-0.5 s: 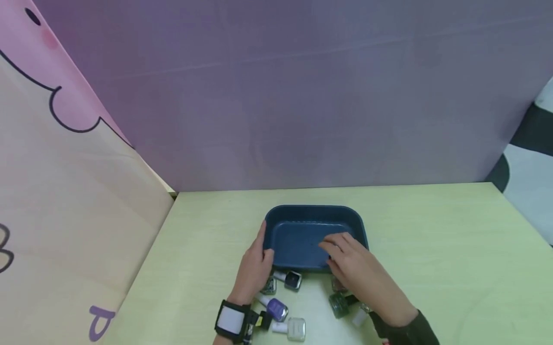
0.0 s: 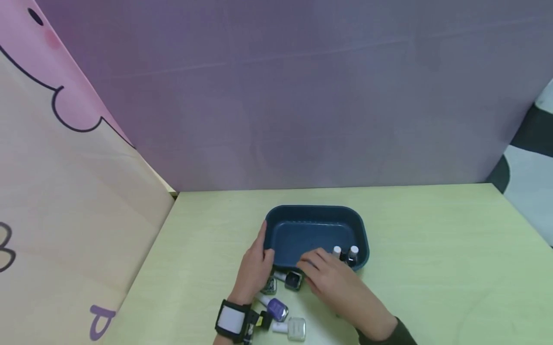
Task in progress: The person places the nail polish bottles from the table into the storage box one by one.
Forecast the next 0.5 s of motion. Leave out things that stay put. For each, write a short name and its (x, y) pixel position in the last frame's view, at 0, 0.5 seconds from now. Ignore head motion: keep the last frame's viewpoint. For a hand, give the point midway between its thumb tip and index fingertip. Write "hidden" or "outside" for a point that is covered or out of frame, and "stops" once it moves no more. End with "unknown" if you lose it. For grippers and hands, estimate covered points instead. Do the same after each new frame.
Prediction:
right hand: (302, 273) (292, 291)

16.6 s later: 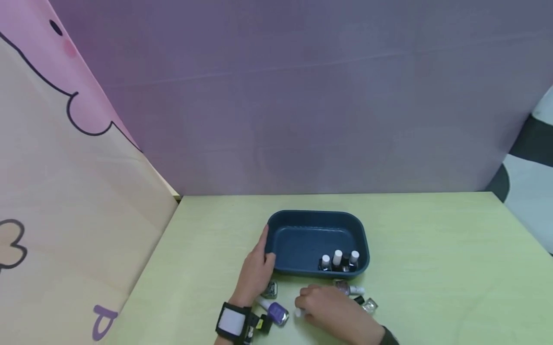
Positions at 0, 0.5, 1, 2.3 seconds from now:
clear nail polish bottle with white cap: (300, 313) (303, 307) (304, 297) (303, 280)
right hand: (304, 317) (306, 314) (305, 300) (302, 283)

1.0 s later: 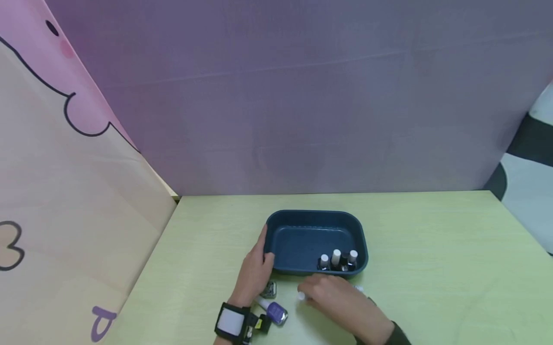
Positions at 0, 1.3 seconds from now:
clear nail polish bottle with white cap: (303, 296) (302, 280)
right hand: (304, 300) (301, 283)

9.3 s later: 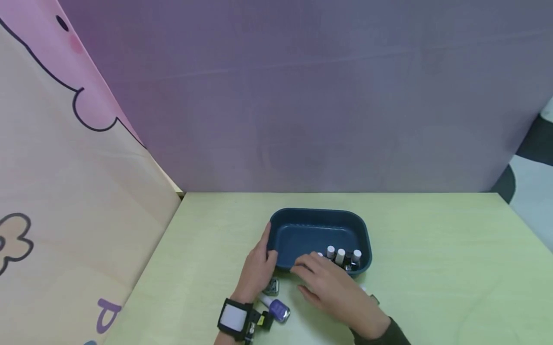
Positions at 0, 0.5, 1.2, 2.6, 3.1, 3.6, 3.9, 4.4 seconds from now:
purple nail polish bottle with white cap: (276, 309) (276, 309) (276, 309) (286, 312) (298, 319) (303, 323) (304, 324) (303, 313)

